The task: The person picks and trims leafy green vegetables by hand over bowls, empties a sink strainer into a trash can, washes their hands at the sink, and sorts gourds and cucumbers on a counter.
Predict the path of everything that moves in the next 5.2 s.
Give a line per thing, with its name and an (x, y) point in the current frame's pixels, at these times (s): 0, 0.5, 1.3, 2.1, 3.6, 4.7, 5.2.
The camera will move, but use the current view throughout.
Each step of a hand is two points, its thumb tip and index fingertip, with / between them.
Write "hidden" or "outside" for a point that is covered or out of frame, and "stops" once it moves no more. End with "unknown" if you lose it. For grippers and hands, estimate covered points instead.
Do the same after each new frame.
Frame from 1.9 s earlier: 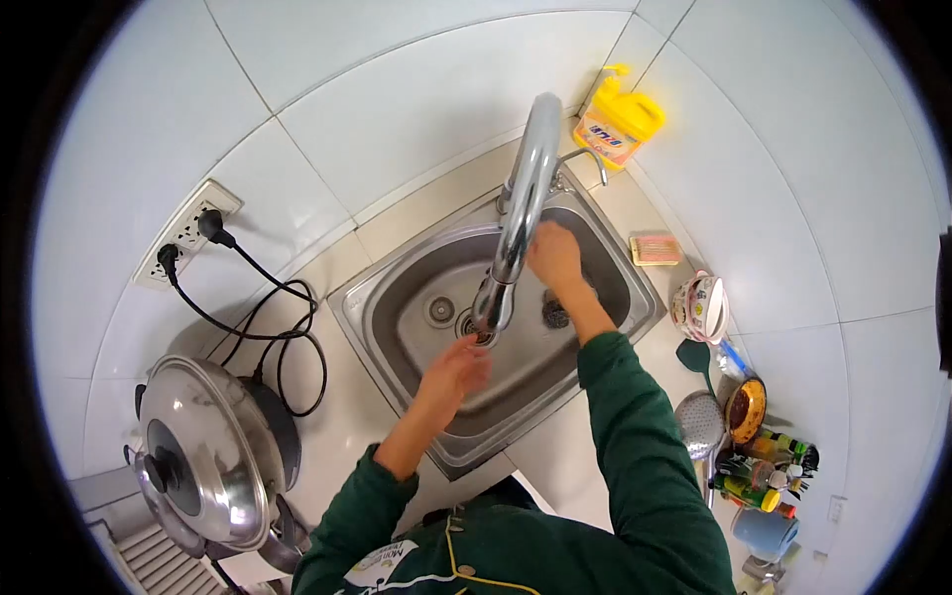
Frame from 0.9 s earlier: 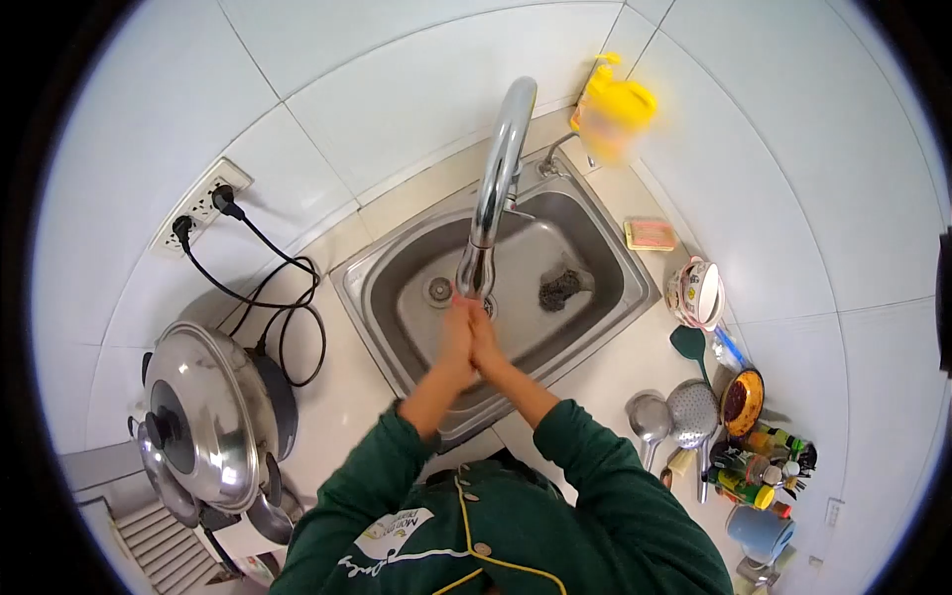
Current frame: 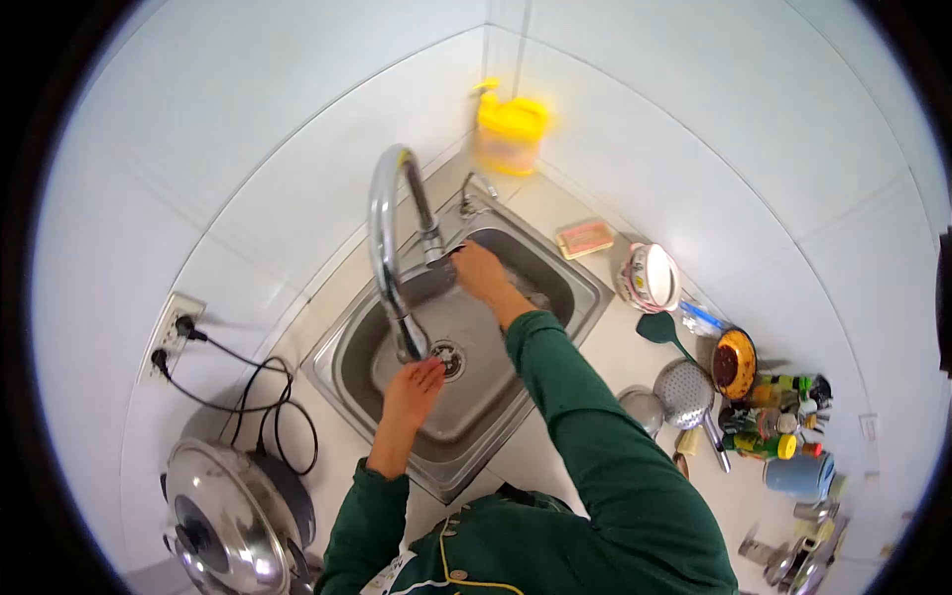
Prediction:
left hand: (416, 361)/(427, 356) (413, 433)/(420, 399) (412, 476)/(408, 460) (497, 454)/(503, 428) outside outside outside
right hand: (461, 269)/(454, 257) (467, 391)/(459, 383) (508, 500)/(501, 477) (610, 569)/(614, 541) outside outside unknown

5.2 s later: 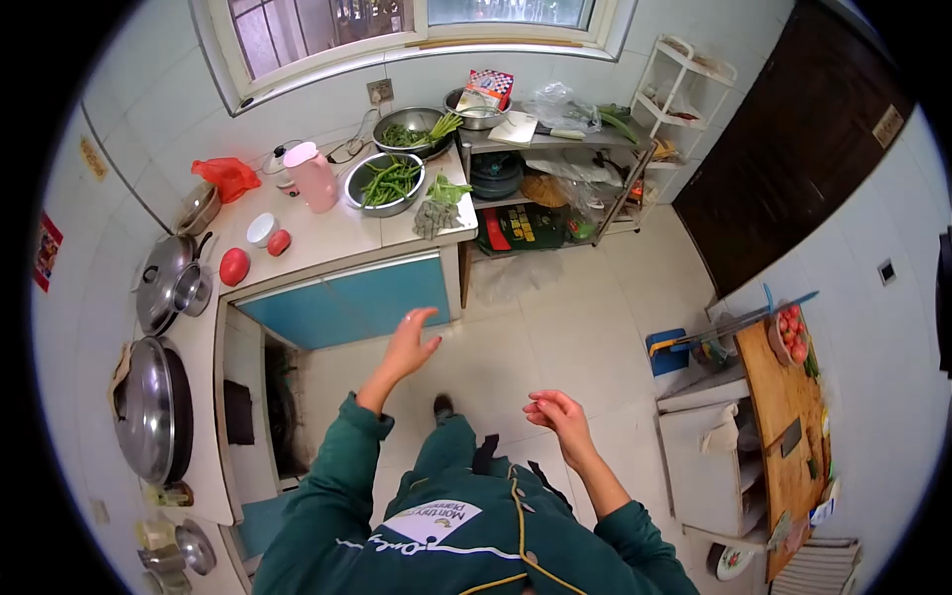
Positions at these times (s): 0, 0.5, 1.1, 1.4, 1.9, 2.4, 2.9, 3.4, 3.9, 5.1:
gray-green cloth: (434, 217) (441, 214) (497, 230) (565, 254) (638, 344) (694, 389) (749, 383) (767, 381) stops
bunch of long green gourds: (811, 361) (811, 361) (811, 361) (811, 361) (811, 361) (811, 361) (811, 361) (811, 361) (799, 338) (805, 338)
left hand: (437, 337)/(432, 310) (433, 230)/(436, 214) (502, 198)/(507, 199) (566, 246)/(579, 242) (656, 301)/(655, 305) (719, 353)/(715, 374) (785, 342)/(776, 350) (750, 287)/(745, 295) stops
right hand: (542, 400)/(533, 395) (549, 272)/(543, 271) (512, 201)/(502, 213) (586, 220)/(580, 225) (680, 332)/(675, 336) (715, 366)/(716, 365) (790, 367)/(779, 367) (808, 363)/(811, 368) (794, 342)/(802, 332) (800, 351)/(810, 333)

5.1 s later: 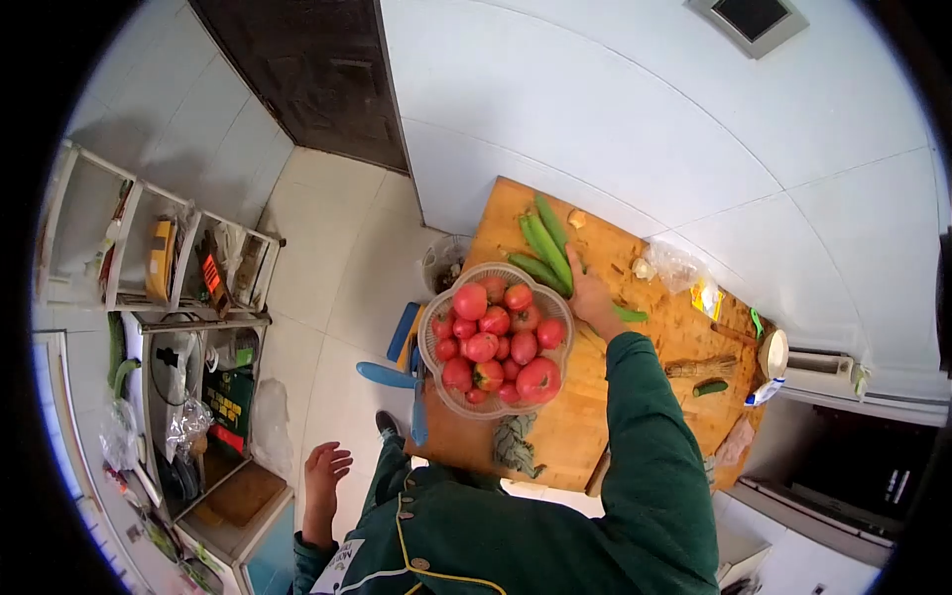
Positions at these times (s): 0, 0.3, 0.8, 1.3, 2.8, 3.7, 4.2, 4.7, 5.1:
bunch of long green gourds: (562, 265) (600, 306) (650, 425) (162, 504) (75, 389) (69, 419) (81, 408) (68, 410) (68, 410)
clear plastic bag: (117, 431) (117, 431) (117, 431) (117, 431) (111, 427) (96, 437) (92, 435) stops
curved green gourd: (125, 373) (125, 373) (125, 373) (125, 373) (125, 373) (125, 373) (125, 373) (109, 409) (77, 406)
left hand: (329, 448)/(337, 444) (325, 438)/(334, 433) (338, 502)/(347, 453) (193, 496)/(193, 454) (126, 421)/(124, 424) (96, 456)/(98, 457) (94, 425)/(102, 422) (93, 434)/(99, 435) (85, 431)/(87, 430)
right hand: (567, 297)/(569, 247) (588, 328)/(614, 277) (642, 454)/(637, 416) (239, 534)/(206, 450) (106, 381)/(98, 363) (104, 409)/(94, 406) (117, 405)/(108, 415) (130, 378)/(122, 372) (107, 380)/(103, 370)

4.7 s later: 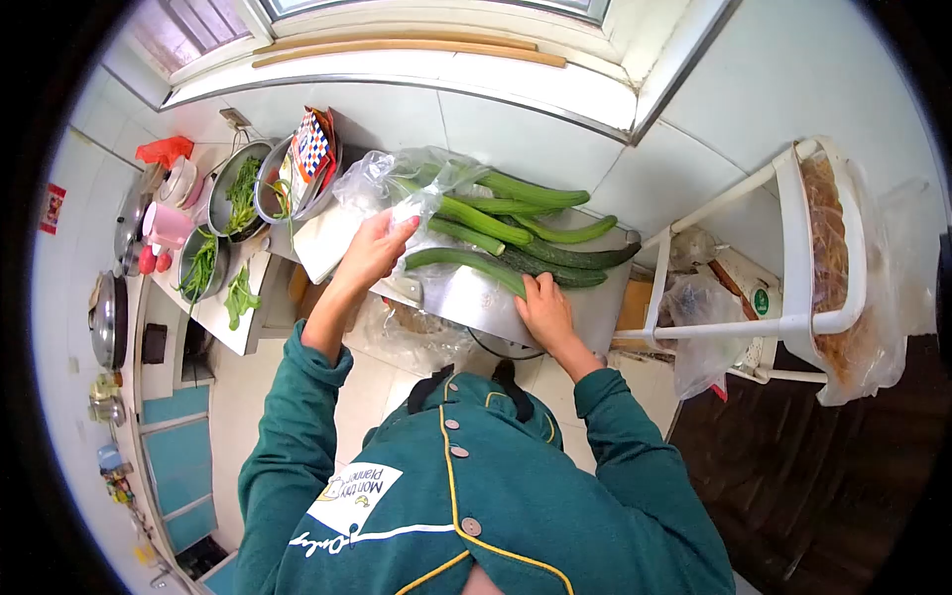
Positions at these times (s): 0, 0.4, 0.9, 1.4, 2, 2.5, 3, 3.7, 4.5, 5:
clear plastic bag: (405, 196) (399, 196) (409, 185) (426, 174) (411, 185) (407, 192) (403, 190) (416, 179) (444, 216) (439, 219)
curved green gourd: (467, 259) (493, 225) stops
curved green gourd: (559, 235) (559, 235) (566, 232) (571, 229) (534, 223) (467, 248) (467, 248) (467, 248) hidden hidden
pair of dark green cucumbers: (565, 265) (565, 265) (565, 265) (565, 265) (565, 265) (551, 261) (553, 293) (533, 240) (513, 190) (513, 190)
left hand: (412, 214)/(413, 235) (418, 201)/(414, 176) (468, 199)/(469, 164) (453, 168)/(454, 144) (461, 159)/(470, 136) (453, 177)/(461, 157) (438, 130)/(451, 116) (473, 165)/(475, 145) (476, 310)/(470, 272) (450, 290)/(447, 268)
right hand: (519, 301)/(527, 277) (526, 273)/(539, 249) (536, 207)/(538, 199) (533, 241)/(545, 235) (473, 239)/(478, 215) (543, 281)/(548, 237) (568, 326)/(561, 275) (464, 191)/(468, 179) (546, 307)/(541, 290) (499, 283)/(508, 266)

